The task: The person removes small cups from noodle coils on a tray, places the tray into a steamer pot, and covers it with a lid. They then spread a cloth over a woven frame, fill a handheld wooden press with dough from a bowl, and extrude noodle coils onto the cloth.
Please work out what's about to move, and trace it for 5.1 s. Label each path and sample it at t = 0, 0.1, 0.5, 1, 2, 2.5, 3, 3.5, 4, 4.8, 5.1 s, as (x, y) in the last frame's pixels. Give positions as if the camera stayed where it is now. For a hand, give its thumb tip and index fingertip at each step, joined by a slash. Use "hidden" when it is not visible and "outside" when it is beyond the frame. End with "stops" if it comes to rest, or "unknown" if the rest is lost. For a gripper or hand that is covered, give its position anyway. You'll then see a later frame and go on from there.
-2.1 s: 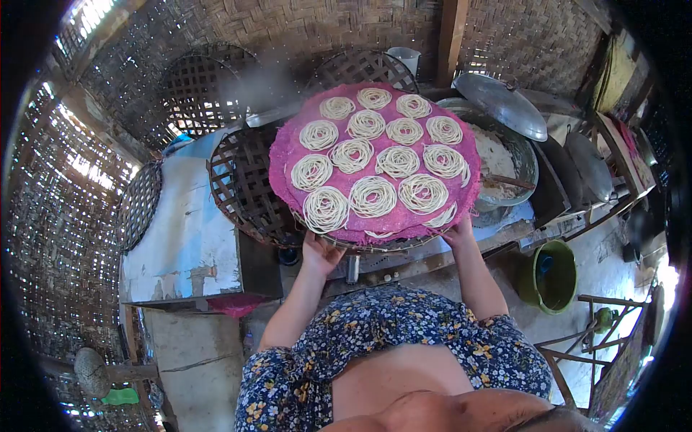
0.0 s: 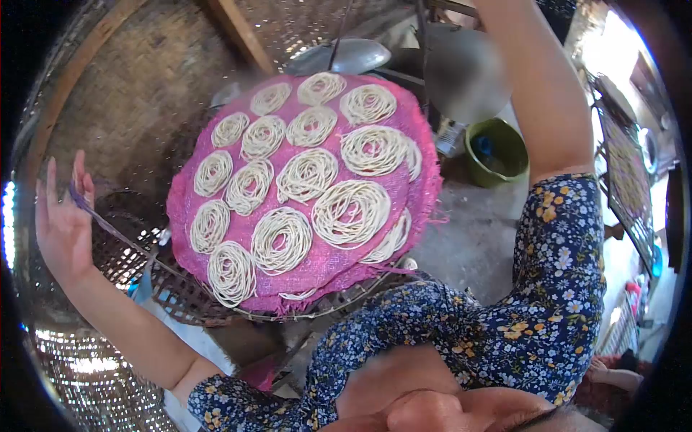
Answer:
round tray of noodle coils on pink cloth: hidden hidden (326, 151) (307, 175) (282, 201) (291, 202) (290, 193) (302, 177) (306, 177) (313, 174) (317, 179)

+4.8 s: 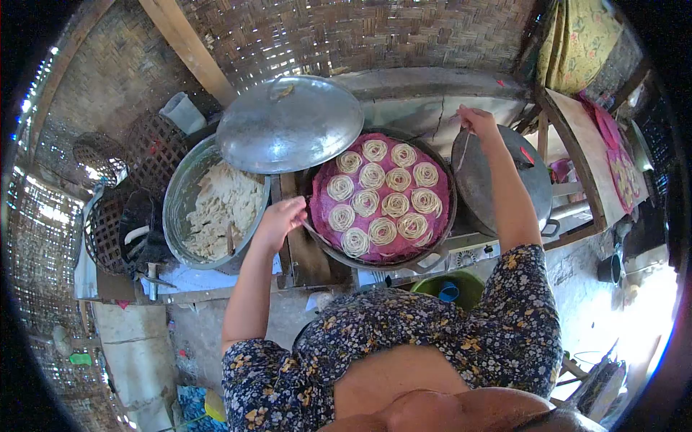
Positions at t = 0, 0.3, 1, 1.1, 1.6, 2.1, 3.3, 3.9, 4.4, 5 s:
large domed metal lid: (290, 123) (290, 123) (290, 123) (290, 123) (280, 133) (273, 135) (389, 195) (389, 199) (395, 198) (387, 202)
left hand: (302, 203)/(306, 202) (336, 265)/(329, 250) (344, 292)/(337, 287) (343, 292)/(342, 290) (326, 321)/(322, 314) (287, 370)/(283, 368) (313, 330)/(311, 322) (306, 329)/(302, 322) (312, 325)/(309, 318) (318, 332)/(315, 326)
right hand: (461, 107)/(458, 117) (456, 116)/(461, 117) (439, 124)/(447, 119) (429, 114)/(435, 112) (286, 84)/(293, 81) (308, 65)/(308, 67) (408, 162)/(410, 164) (397, 167)/(399, 170) (405, 165)/(406, 169) (402, 170)/(404, 170)

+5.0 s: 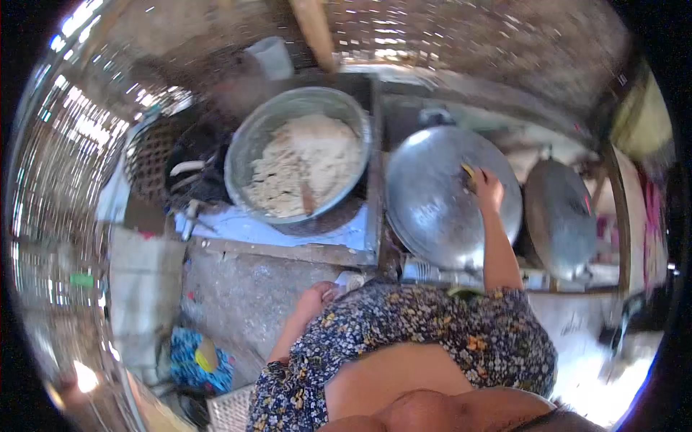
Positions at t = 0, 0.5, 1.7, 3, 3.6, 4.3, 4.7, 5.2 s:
brown round woven bamboo tray: (151, 160) (151, 160) (151, 160) (149, 151) (152, 147) (153, 140) (161, 145) (158, 148)
left hand: (334, 295)/(334, 288) (320, 307)/(321, 299) (181, 293)/(181, 289) (128, 164)/(123, 158) (129, 158)/(125, 148) (130, 152)/(129, 141) (132, 155)/(132, 148) (131, 157)/(132, 151)
right hand: (479, 171)/(481, 171) (482, 166)/(493, 158) (174, 134)/(174, 125) (161, 179)/(160, 170) (145, 188)/(145, 177) (139, 171)/(144, 159) (133, 163)/(136, 152) (151, 137)/(154, 129)

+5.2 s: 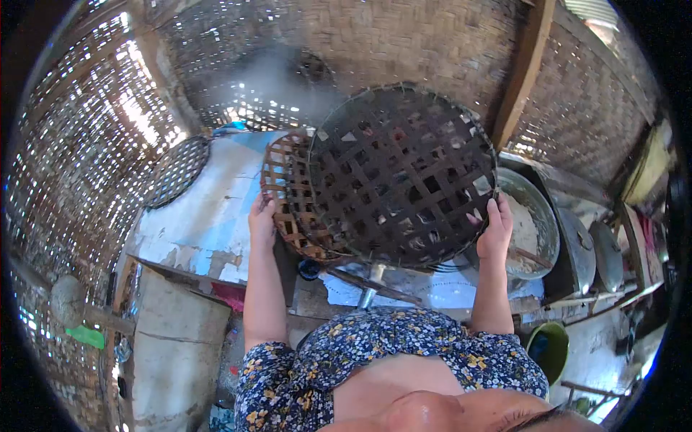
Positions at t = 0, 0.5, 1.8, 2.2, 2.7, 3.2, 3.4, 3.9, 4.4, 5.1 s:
dark round woven bamboo tray: (403, 175) (414, 220) (415, 219) (414, 219) (413, 221) (414, 226) (416, 225) (424, 215) stops
round pink printed cloth: hidden hidden hidden hidden hidden hidden hidden (241, 294) (238, 290) (151, 345)
left hand: (272, 201)/(268, 191) (273, 199)/(268, 190) (276, 166)/(256, 145) (275, 173)/(255, 149) (322, 197)/(302, 180) (364, 291)/(354, 280) (373, 300)/(360, 295) (260, 311)/(258, 311) (234, 298)/(232, 300) (129, 346)/(123, 341)
right hand: (490, 202)/(487, 190) (481, 244)/(476, 241) (473, 247)/(466, 242) (473, 243)/(464, 240) (469, 241)/(466, 235) (473, 246)/(467, 242) (477, 256)/(463, 250) (450, 284)/(438, 277) (452, 289)/(442, 284) (401, 311)/(392, 305)

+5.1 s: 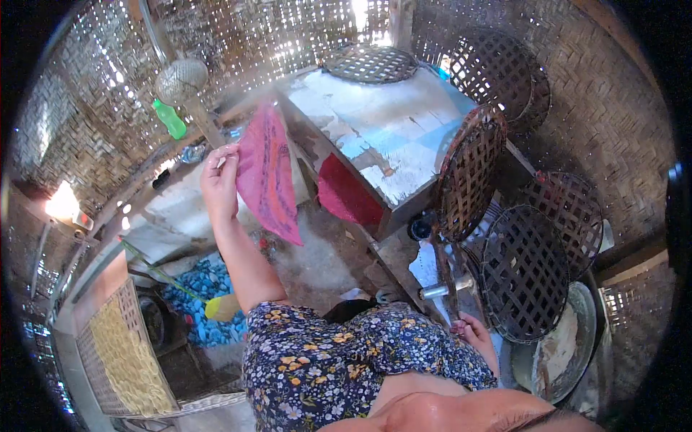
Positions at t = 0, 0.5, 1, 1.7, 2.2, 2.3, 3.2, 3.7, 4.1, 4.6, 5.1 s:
round pink printed cloth: (268, 173) (494, 172) (525, 268) (545, 261) (580, 238) (557, 259) (525, 275) stops
wooden noodle press with metal cylinder: (446, 287) (446, 287) (446, 287) (446, 287) (446, 287) (446, 287) (446, 287) (446, 287) (446, 290) (447, 283) (434, 277)
left hand: (235, 156)/(234, 148) (536, 258)/(552, 246) (498, 225)/(502, 205) (512, 202)/(511, 178) (529, 197)/(533, 187) (524, 199)/(528, 191) (506, 212)/(513, 211) (485, 245)/(484, 236) (441, 301)/(434, 288) (438, 296)/(428, 286) (413, 285)/(404, 277)
right hand: (467, 327)/(462, 316) (480, 291)/(504, 258) (553, 311)/(561, 305) (580, 306)/(583, 302) (593, 315)/(597, 311) (586, 319)/(590, 315) (562, 323)/(565, 316) (560, 327)/(564, 319) (559, 332)/(564, 317) (557, 336)/(563, 323) (535, 324)/(541, 315)

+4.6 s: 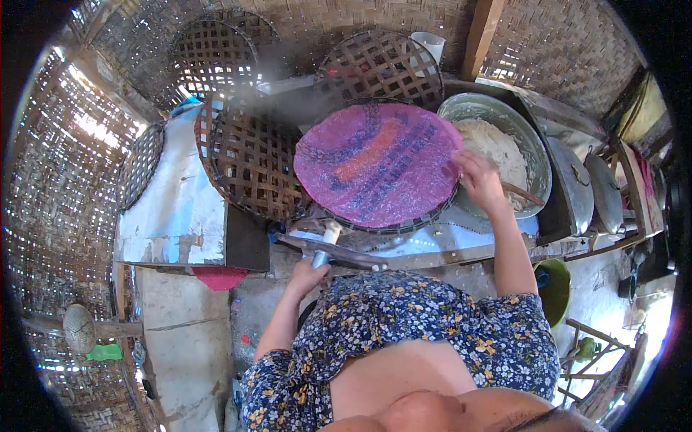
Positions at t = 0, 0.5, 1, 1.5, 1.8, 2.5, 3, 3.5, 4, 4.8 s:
wooden noodle press with metal cylinder: (327, 248) (304, 264) (266, 244) (382, 217) (490, 207) (433, 159) (427, 146) (425, 143) (448, 141) (460, 129)
left hand: (330, 267)/(319, 266) (294, 290)/(288, 288) (259, 282)/(247, 254) (241, 145)/(325, 63) (384, 79)/(423, 11) (326, 92)/(347, 91) (309, 85)/(332, 89) (302, 75)/(325, 90) (367, 66)/(412, 77) (412, 167)/(415, 159)
right hand: (465, 174)/(456, 158) (428, 192)/(428, 176) (400, 237)/(357, 233) (478, 276)/(407, 237) (555, 245)/(475, 238) (496, 187)/(468, 191) (512, 210)/(482, 193) (512, 213)/(480, 185) (521, 210)/(497, 180) (512, 178)/(489, 159)

